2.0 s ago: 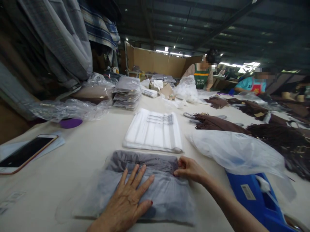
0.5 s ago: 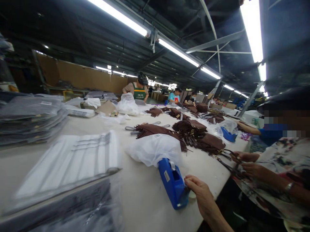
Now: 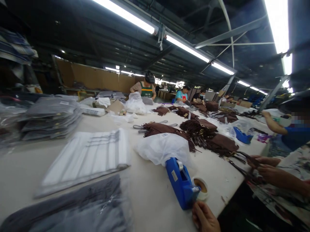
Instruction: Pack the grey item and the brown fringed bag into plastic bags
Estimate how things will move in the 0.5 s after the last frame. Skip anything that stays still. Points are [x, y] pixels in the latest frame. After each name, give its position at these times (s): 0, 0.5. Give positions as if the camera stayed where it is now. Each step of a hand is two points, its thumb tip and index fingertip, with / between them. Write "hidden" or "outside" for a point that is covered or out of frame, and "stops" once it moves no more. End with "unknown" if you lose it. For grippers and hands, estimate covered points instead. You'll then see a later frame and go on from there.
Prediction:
grey item in clear plastic bag: [77, 211] outside

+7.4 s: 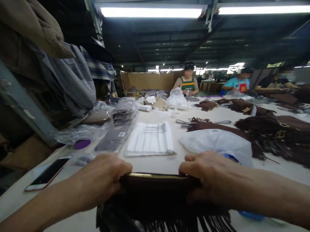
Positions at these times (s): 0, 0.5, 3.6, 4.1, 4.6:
brown fringed bag: [159, 200] [145, 184] [143, 192] [144, 195] [143, 196]
left hand: [116, 181]/[119, 186] [93, 169]/[98, 173] unknown
right hand: [192, 194]/[189, 183] [182, 166]/[187, 168] [168, 186]/[168, 172] [153, 192]/[156, 176] [156, 194]/[154, 184]

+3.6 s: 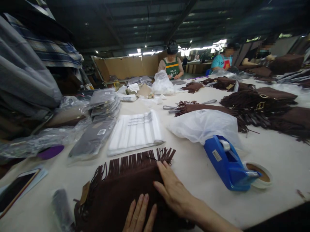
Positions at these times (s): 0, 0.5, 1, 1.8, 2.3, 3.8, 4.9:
brown fringed bag: [127, 197] [130, 198] [131, 197] [133, 196] [133, 197] [130, 198] [131, 198]
right hand: [156, 183]/[156, 165] [141, 191]/[143, 173] [144, 192]/[142, 181] [145, 192]/[139, 187] [145, 192]/[142, 185] [147, 193]/[139, 190] [149, 191]/[141, 191]

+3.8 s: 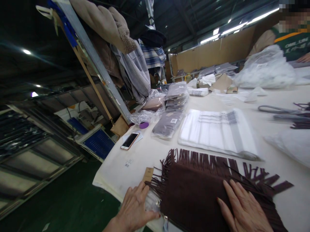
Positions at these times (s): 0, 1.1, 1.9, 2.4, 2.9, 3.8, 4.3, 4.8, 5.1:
brown fringed bag: [204, 195] [205, 196] [207, 199] [207, 199] [203, 198] [201, 195] [211, 203] [213, 208] [212, 195]
left hand: [155, 217]/[150, 189] [125, 189]/[121, 194] [161, 191]/[160, 206] [168, 199]/[160, 217] [168, 200]/[168, 212] [161, 168]/[169, 163] [212, 206]/[198, 175] [186, 176]/[188, 163] [174, 163]/[174, 168]
right hand: [232, 208]/[218, 197] [234, 208]/[218, 198] [236, 211]/[218, 199] [236, 212]/[218, 200] [229, 208]/[220, 196] [226, 206]/[222, 191] [224, 208]/[222, 187] [258, 208]/[253, 182] [299, 197]/[290, 199]

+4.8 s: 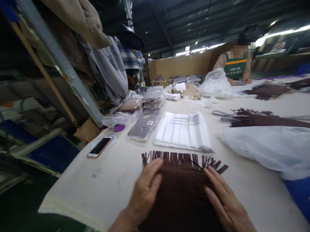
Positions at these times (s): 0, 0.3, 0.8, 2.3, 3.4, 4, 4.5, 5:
brown fringed bag: [177, 198] [178, 188] [177, 168] [183, 205] [179, 201] [179, 198] stops
left hand: [155, 174]/[158, 162] [146, 164]/[146, 169] [160, 153]/[166, 162] outside/[120, 230] [121, 216]/[125, 202] [120, 185]/[126, 184] [114, 207]/[125, 202] [123, 204]/[121, 198]
right hand: [207, 189]/[205, 169] [229, 174]/[226, 177] [200, 158]/[194, 162] unknown

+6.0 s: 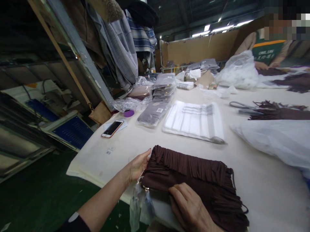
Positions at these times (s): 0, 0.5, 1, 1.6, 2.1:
brown fringed bag: [190, 180] [196, 177] [197, 173] [199, 174] [200, 174]
left hand: [154, 149]/[160, 163] [163, 142]/[176, 156] [155, 156]/[150, 154] [158, 156]/[157, 162] [155, 150]/[154, 157]
right hand: [177, 196]/[169, 196] [182, 188]/[174, 187] [184, 182]/[177, 181] stops

